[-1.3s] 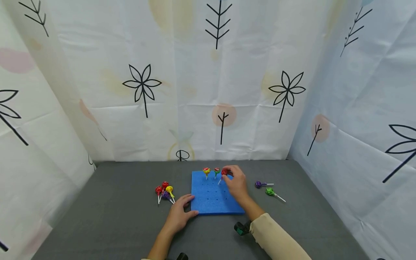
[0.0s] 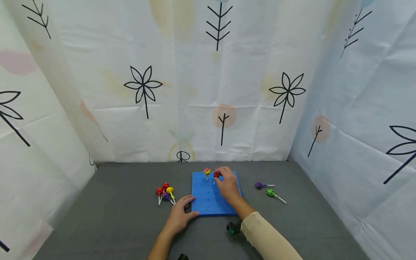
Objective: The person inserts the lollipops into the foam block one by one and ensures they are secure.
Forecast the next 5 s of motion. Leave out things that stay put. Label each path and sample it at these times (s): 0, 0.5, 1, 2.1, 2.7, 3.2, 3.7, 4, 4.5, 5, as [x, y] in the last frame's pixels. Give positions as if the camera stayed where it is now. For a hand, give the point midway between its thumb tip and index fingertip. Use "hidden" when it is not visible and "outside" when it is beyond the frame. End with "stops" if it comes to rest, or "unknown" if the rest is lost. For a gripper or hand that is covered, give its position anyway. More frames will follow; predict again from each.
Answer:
purple lollipop: [259, 186] [259, 186] [259, 186] [259, 186] [259, 186] [259, 186] [259, 185] [259, 185] [257, 182] [249, 183]
right hand: [214, 176] [213, 177] [213, 176] [241, 172] [249, 175] [253, 183] [255, 185] [255, 186] [254, 183] [245, 183]

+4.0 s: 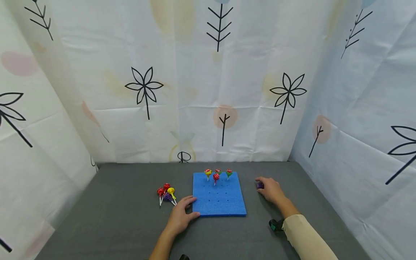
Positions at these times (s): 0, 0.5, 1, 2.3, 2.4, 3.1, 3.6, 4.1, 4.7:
purple lollipop: [260, 186] [258, 182] [250, 183] [240, 178] [239, 178] [230, 177] [227, 176] stops
right hand: [256, 186] [255, 183] [246, 183] [233, 179] [232, 178] [228, 177] [224, 175] [224, 177] [222, 179]

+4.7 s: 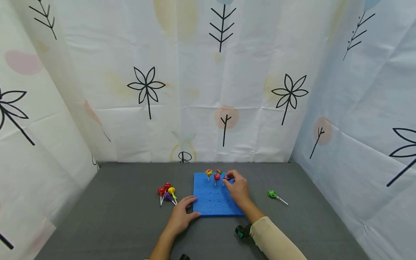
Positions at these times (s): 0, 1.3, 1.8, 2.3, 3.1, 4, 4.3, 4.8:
right hand: [223, 179] [229, 183] [241, 183] [256, 184] [264, 193] [268, 195] [267, 195] [264, 192]

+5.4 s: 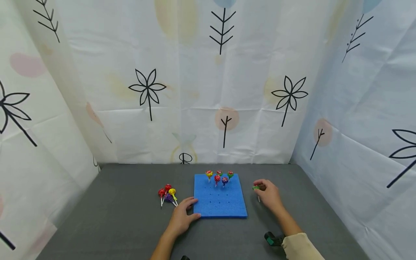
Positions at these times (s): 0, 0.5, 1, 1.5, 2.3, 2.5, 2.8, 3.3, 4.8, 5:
green lollipop: [257, 188] [249, 181] [240, 179] [236, 178] [233, 177] [233, 178] [232, 178] stops
right hand: [254, 188] [248, 181] [240, 179] [236, 177] [233, 177] [233, 178] [232, 178] [231, 179] [236, 189] [237, 191]

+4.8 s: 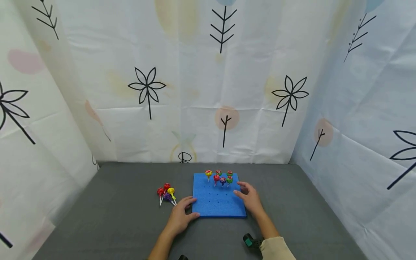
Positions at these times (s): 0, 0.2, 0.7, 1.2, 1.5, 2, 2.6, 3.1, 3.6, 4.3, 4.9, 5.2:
red lollipop: [160, 192] [160, 192] [160, 192] [160, 192] [160, 192] [160, 192] [160, 192] [161, 191] [161, 189] [158, 186] [165, 177] [169, 174]
left hand: [197, 208] [197, 208] [197, 208] [197, 207] [195, 205] [181, 196] [165, 189] [161, 188] [160, 190] [158, 186] [163, 176] [168, 173]
right hand: [236, 188] [237, 191] [238, 197] stops

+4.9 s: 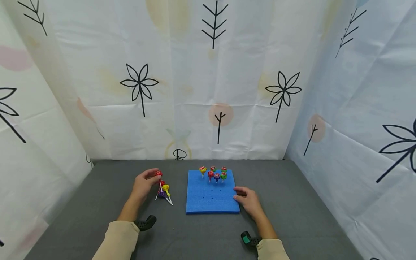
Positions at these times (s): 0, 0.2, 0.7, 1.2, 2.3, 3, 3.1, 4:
red lollipop: [159, 174] [162, 171] [176, 171] [188, 179] [202, 181] [207, 180] [208, 180] [213, 182]
left hand: [157, 173] [162, 171] [176, 171] [187, 179] [202, 181] [208, 180] [209, 180] [214, 182]

